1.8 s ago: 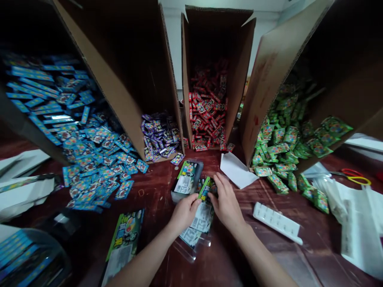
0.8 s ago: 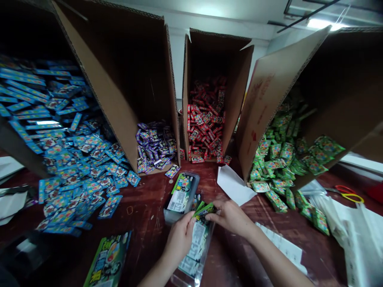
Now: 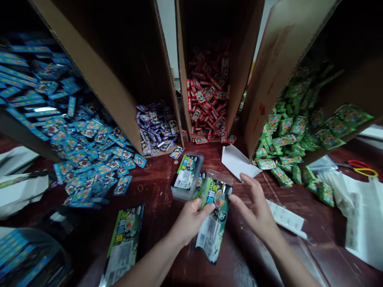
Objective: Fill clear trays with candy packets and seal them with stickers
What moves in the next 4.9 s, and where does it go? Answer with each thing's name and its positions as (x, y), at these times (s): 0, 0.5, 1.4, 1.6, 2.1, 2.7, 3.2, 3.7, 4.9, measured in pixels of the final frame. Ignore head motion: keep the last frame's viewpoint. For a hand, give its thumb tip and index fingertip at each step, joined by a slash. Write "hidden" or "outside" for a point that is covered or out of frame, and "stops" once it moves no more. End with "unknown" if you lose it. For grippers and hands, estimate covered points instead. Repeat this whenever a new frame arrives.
green printed clear pouch: (214, 217) (212, 229) (210, 217) (210, 217) (210, 217) (210, 217) (210, 217) (210, 217) (217, 250)
blue candy packet: (123, 185) (123, 185) (136, 180) (175, 186) (266, 238) (255, 251) (251, 240) stops
purple candy packet: (177, 152) (177, 152) (187, 167) (227, 199) (291, 258) (271, 258) (268, 246) stops
red candy packet: hidden hidden hidden hidden hidden hidden hidden (220, 144) (292, 265)
left hand: (219, 207)/(221, 203) (201, 211)/(199, 204) (139, 187)/(136, 171) (175, 193)/(174, 177) (264, 271)/(265, 243) (259, 273)/(263, 223) (216, 141)/(213, 136) (219, 146)/(217, 142) (204, 246)/(232, 235)
right hand: (231, 201)/(231, 189) (217, 209)/(219, 209) (184, 173)/(189, 158) (227, 210)/(228, 188) (295, 281)/(297, 238) (277, 276)/(277, 225) (260, 165)/(268, 160) unknown

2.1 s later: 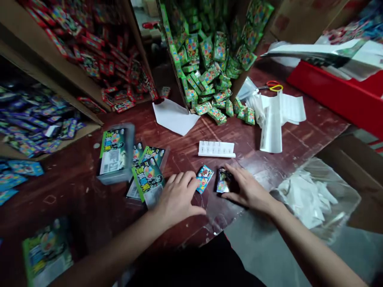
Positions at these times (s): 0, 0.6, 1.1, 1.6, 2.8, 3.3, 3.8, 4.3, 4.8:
green printed clear pouch: (150, 183) (150, 183) (150, 183) (150, 183) (163, 211) (166, 218) (176, 209) (180, 203) (180, 204)
blue candy packet: (204, 178) (197, 192) (194, 185) (194, 185) (194, 185) (201, 185) (203, 202) hidden hidden
purple candy packet: (224, 181) (210, 190) (208, 182) (208, 182) (208, 182) (209, 183) (210, 183) (210, 184) (208, 197)
red candy packet: hidden hidden hidden (137, 105) (223, 186) (222, 186) (221, 187) (220, 188) (220, 197)
green candy packet: (203, 108) (203, 108) (197, 110) hidden hidden (229, 188) (229, 188) hidden hidden
left hand: (203, 203)/(202, 183) (199, 207)/(199, 168) (135, 104)/(129, 98) (134, 108)/(132, 104) (147, 217)/(174, 193) (164, 240)/(164, 201) (174, 228)/(175, 192) (181, 223)/(176, 187) (181, 224)/(183, 188)
right hand: (225, 195)/(225, 165) (211, 201)/(206, 164) (195, 115)/(202, 106) unknown

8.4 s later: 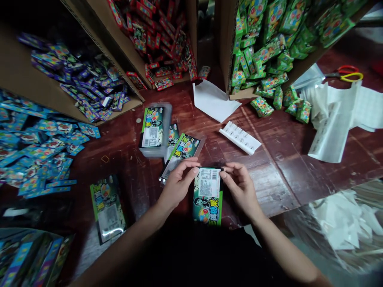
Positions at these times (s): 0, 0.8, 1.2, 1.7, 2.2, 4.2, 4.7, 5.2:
green printed clear pouch: (208, 196) (206, 196) (208, 194) (214, 186) (214, 188) (219, 194) (192, 241) (206, 241)
left hand: (197, 169)/(200, 167) (201, 168)/(201, 169) (205, 169)/(204, 169) (232, 150)/(223, 153) (213, 163)/(214, 161) unknown
right hand: (224, 175)/(226, 163) (214, 169)/(216, 170) (228, 158)/(225, 159) (243, 131)/(241, 132) (246, 156)/(243, 137) (226, 181)/(246, 156) (209, 203)/(231, 167) (221, 194)/(240, 152)

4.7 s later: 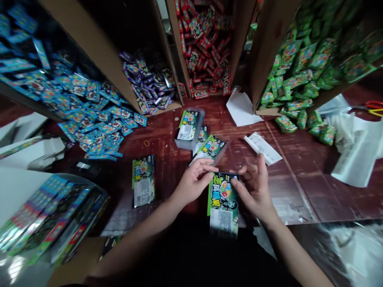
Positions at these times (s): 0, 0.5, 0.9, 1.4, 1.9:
green printed clear pouch: (223, 204) (234, 207) (237, 207) (238, 211) (225, 212)
left hand: (216, 175)/(216, 169) (233, 174)/(231, 176) (236, 184)/(234, 181) (240, 182)/(241, 180) (219, 184)/(226, 177)
right hand: (237, 184)/(260, 156) (249, 175)/(267, 151) (259, 192)/(256, 162) (248, 185)/(249, 183) (234, 186)/(226, 179)

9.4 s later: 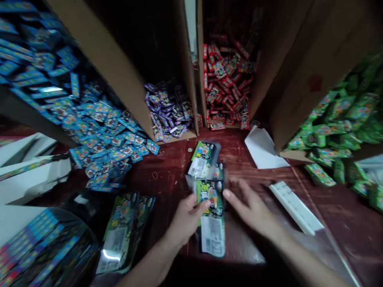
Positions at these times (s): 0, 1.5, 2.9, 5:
green printed clear pouch: (211, 217) (205, 210) stops
blue candy packet: hidden (222, 195) (251, 196) (251, 196)
purple candy packet: hidden (245, 184) (269, 235) (288, 225)
left hand: (216, 203)/(217, 196) (212, 187)/(208, 168) (271, 225)/(266, 205) (265, 151)/(262, 137)
right hand: (225, 195)/(222, 189) (261, 191)/(250, 187) (289, 228)/(275, 221) (375, 267)/(377, 225)

